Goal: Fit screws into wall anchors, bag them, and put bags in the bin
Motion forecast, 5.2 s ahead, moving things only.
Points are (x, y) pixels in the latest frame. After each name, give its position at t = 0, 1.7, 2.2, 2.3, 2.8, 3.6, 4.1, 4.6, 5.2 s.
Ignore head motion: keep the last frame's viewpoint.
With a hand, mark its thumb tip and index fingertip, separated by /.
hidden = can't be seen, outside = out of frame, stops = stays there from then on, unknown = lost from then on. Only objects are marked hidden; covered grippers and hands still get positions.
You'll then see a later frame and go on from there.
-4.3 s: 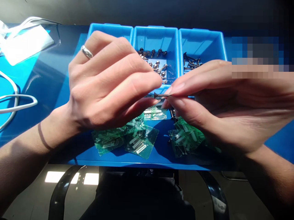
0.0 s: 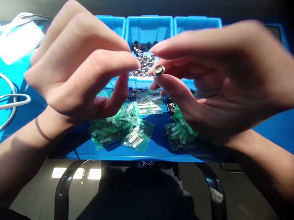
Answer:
silver hex-head screw: (159, 71) (141, 79) (142, 79) (143, 79) (132, 61) hidden hidden hidden hidden
right hand: (158, 79)/(149, 66) (162, 79)/(149, 70) (164, 80)/(149, 77) (164, 77)/(151, 76) (154, 77)/(139, 91) (135, 117)/(122, 110) (138, 113)/(135, 109) (140, 107)/(140, 110) (153, 80)/(154, 84)

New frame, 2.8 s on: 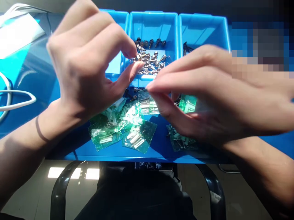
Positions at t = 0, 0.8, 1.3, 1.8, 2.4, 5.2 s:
metal screw: hidden hidden hidden hidden (157, 81) (160, 63)
left hand: (143, 84)/(131, 51) (129, 71)/(137, 52) (127, 73)/(138, 52) (129, 73)/(137, 55) (133, 92)/(151, 57) (141, 76)/(139, 67)
right hand: (164, 75)/(145, 89) (138, 117)/(124, 110) (141, 113)/(137, 109) (144, 107)/(142, 109) (160, 78)/(161, 82) (182, 62)/(155, 65)

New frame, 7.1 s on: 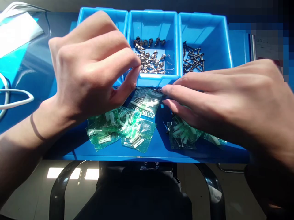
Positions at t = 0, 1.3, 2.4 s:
silver hex-head screw: hidden (162, 77) (154, 86)
left hand: (134, 83)/(133, 72) (139, 110)/(152, 43) (138, 104)/(149, 77)

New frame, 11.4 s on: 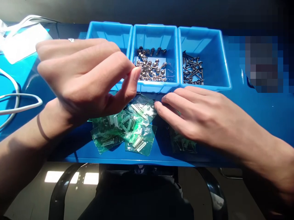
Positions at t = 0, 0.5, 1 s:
right hand: (173, 106)/(161, 107) (165, 103)/(157, 105) (173, 82)/(154, 81)

